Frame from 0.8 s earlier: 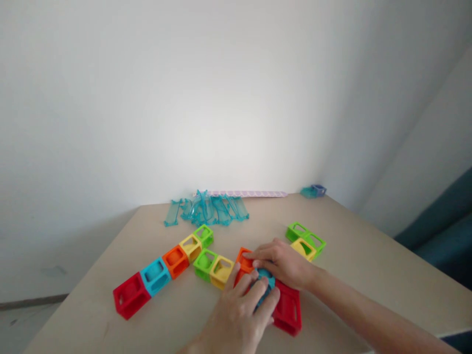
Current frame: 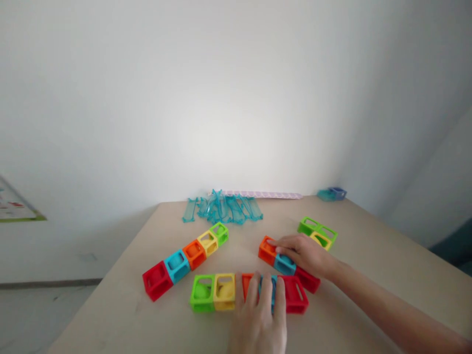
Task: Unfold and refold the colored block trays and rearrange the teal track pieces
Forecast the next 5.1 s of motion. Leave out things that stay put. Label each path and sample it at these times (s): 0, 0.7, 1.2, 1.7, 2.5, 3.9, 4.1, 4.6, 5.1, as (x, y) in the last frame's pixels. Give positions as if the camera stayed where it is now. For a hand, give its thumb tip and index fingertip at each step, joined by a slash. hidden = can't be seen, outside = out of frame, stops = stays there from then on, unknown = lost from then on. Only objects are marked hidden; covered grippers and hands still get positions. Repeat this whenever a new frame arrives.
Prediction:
five-block tray strip (red to green): (194, 254) (215, 251) (238, 256) (231, 258) (210, 240) (228, 238) stops
five-block tray strip (green to red): (249, 291) (245, 292) (245, 292) (233, 285) (212, 261) (232, 254) stops
orange-blue-red tray strip: (285, 263) (295, 252) (296, 249) (296, 249) (293, 271) (219, 283) stops
yellow double block tray: (319, 241) (319, 241) (319, 241) (319, 241) (319, 241) (260, 278) (259, 278) (269, 322) (265, 306)
green block tray: (308, 227) (308, 227) (308, 227) (308, 227) (308, 227) hidden (304, 276) (305, 277) (300, 279)
green block tray: (327, 235) (327, 235) (327, 235) (327, 235) (327, 235) (314, 287) (312, 283) (310, 293) (304, 304)
orange block tray: (194, 254) (215, 251) (238, 256) (231, 258) (210, 240) (228, 238) stops
left hand: (280, 308)/(282, 283) (209, 247)/(213, 238) (237, 251)/(240, 242) (235, 294)/(242, 252) (203, 275)/(207, 241) (220, 299)/(222, 248) (242, 295)/(249, 257) (237, 288)/(249, 261) (269, 335)/(270, 316)
right hand: (277, 248)/(268, 246) (288, 235)/(281, 235) (291, 232)/(285, 233) (290, 232)/(287, 240) (298, 273)/(289, 253) (257, 287)/(253, 264) (271, 290)/(255, 272) outside/(263, 351) (320, 319)/(292, 275)

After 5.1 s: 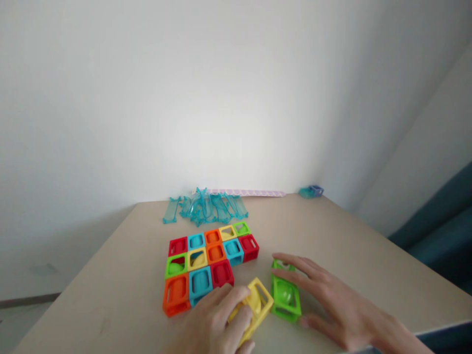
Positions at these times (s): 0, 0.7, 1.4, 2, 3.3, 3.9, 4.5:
five-block tray strip (red to green): (212, 238) (212, 238) (212, 238) (212, 238) (212, 238) (212, 237) (200, 248)
five-block tray strip (green to red): (216, 255) (216, 255) (216, 255) (216, 255) (216, 255) (213, 255) (200, 269)
orange-blue-red tray strip: (201, 286) (201, 286) (201, 286) (201, 286) (201, 286) (192, 290) (168, 301)
yellow double block tray: (249, 309) (257, 308) (245, 286) (244, 284) (244, 284) (239, 292) (223, 309)
green block tray: (283, 275) (280, 294) (257, 263) (257, 262) (257, 261) (256, 271) (244, 288)
green block tray: (287, 300) (303, 303) (273, 259) (271, 256) (213, 321) (217, 311) (193, 334)
orange block tray: (212, 238) (212, 238) (212, 238) (212, 238) (212, 238) (212, 237) (200, 248)
left hand: (253, 336)/(254, 316) (258, 338)/(267, 308) (231, 286)/(235, 254) (248, 261)/(255, 254) (247, 260)/(250, 257) (248, 278)/(251, 268) (227, 326)/(240, 293)
right hand: (302, 313)/(276, 271) (286, 308)/(285, 276) (271, 267)/(262, 249) (260, 286)/(265, 263) (211, 317)/(210, 337) (265, 231)/(263, 231) (248, 224)/(250, 231)

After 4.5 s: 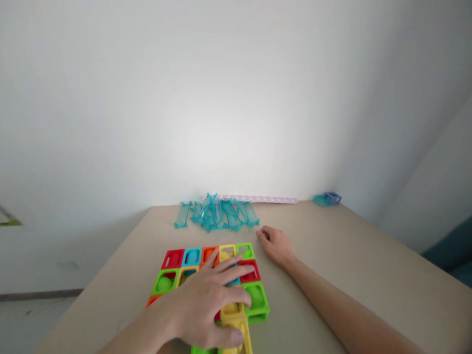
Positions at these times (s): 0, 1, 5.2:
five-block tray strip (red to green): (210, 255) (131, 220) (158, 199)
five-block tray strip (green to red): (211, 276) (122, 231) (149, 206)
orange-blue-red tray strip: (179, 309) (91, 251) (130, 216)
yellow double block tray: (235, 323) (134, 257) (154, 223)
green block tray: (256, 301) (153, 240) (169, 216)
green block tray: (204, 347) hidden (133, 228)
orange block tray: (210, 255) (131, 220) (158, 199)
left hand: (239, 341)/(252, 306) (127, 251)/(147, 239) (170, 330)/(181, 321)
right hand: (259, 231)/(261, 239) (260, 233)/(262, 241) (220, 295)/(234, 304)

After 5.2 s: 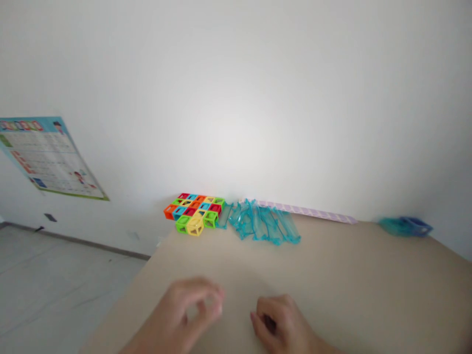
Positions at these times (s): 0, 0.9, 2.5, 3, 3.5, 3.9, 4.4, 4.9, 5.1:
left hand: (215, 333)/(223, 326) (205, 222)/(205, 212) (216, 224)/(218, 221) (207, 169)/(226, 172) (194, 193)/(184, 202) (200, 231)/(205, 215) (202, 228)/(204, 214) (206, 227)/(207, 221) (204, 226)/(206, 220)
right hand: (259, 311)/(274, 328) (245, 255)/(248, 267) (248, 249)/(259, 263) (230, 169)/(222, 174) (236, 204)/(251, 217) (230, 272)/(242, 276) (230, 264)/(233, 266) (221, 244)/(224, 242) (221, 235)/(224, 230)

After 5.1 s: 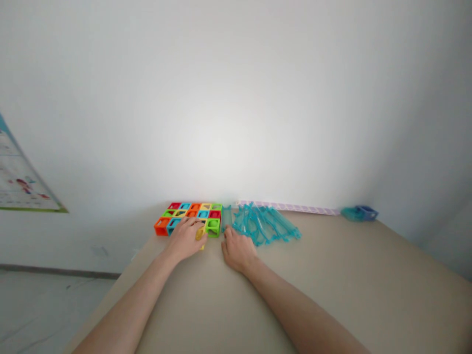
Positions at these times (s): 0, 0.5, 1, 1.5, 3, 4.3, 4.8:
five-block tray strip (red to green): (195, 207) (196, 207) (188, 231) (201, 250) (194, 249) (196, 254) (196, 254)
five-block tray strip (green to red): (192, 214) (190, 215) (184, 244) (197, 267) (195, 267) (196, 274) (196, 274)
orange-blue-red tray strip: (174, 225) (172, 225) (162, 266) (169, 293) (173, 304) (173, 313) (173, 313)
yellow double block tray: (201, 234) (198, 234) (197, 273) (210, 312) (221, 298) (223, 311) (223, 311)
green block tray: (213, 227) (211, 229) (215, 260) (234, 296) (236, 275) (239, 285) (239, 285)
green block tray: hidden hidden (174, 285) (183, 326) (199, 318) (201, 333) (201, 333)
orange block tray: (195, 207) (196, 207) (188, 231) (201, 250) (194, 249) (196, 254) (196, 254)
teal track piece: (227, 218) (227, 218) (226, 219) (226, 233) hidden hidden (223, 218)
left hand: (206, 233)/(206, 228) (201, 234)/(203, 229) (174, 220)/(180, 222) (184, 238)/(185, 242) (179, 251)/(179, 257) (180, 253)/(186, 256) (183, 257)/(190, 258)
right hand: (224, 241)/(225, 236) (225, 240)/(224, 236) (228, 243)/(221, 236) (242, 251)/(238, 246) unknown

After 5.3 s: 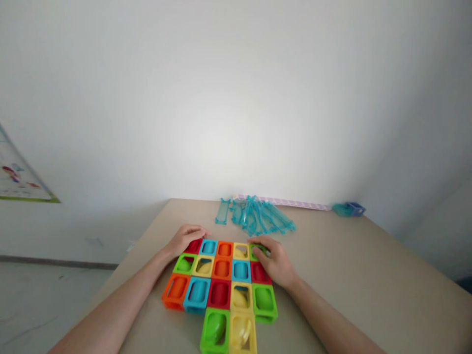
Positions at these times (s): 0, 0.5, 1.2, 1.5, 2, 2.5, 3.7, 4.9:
five-block tray strip (green to red): (223, 268) (231, 272) (230, 276) stops
orange-blue-red tray strip: (197, 294) (207, 300) (207, 306) stops
yellow double block tray: (242, 319) (255, 324) stops
green block tray: (265, 302) (276, 304) (277, 309) stops
green block tray: (215, 330) (230, 339) stops
orange block tray: (225, 250) (230, 252) (229, 252) (227, 253) (229, 250) (229, 255) (229, 252) (215, 229)
left hand: (205, 230)/(208, 236) (208, 233)/(210, 239) (220, 241)/(224, 245) (213, 237)/(218, 240) (219, 246)/(221, 239) (223, 255)/(224, 251) (219, 247)/(226, 246) (217, 236)/(211, 231)
right hand: (255, 248)/(248, 243) (260, 249)/(250, 246) (234, 251)/(234, 254) (231, 246)/(231, 252) (233, 242)/(232, 246) (239, 242)/(232, 246) (231, 255)/(231, 252) (225, 273)/(234, 266)

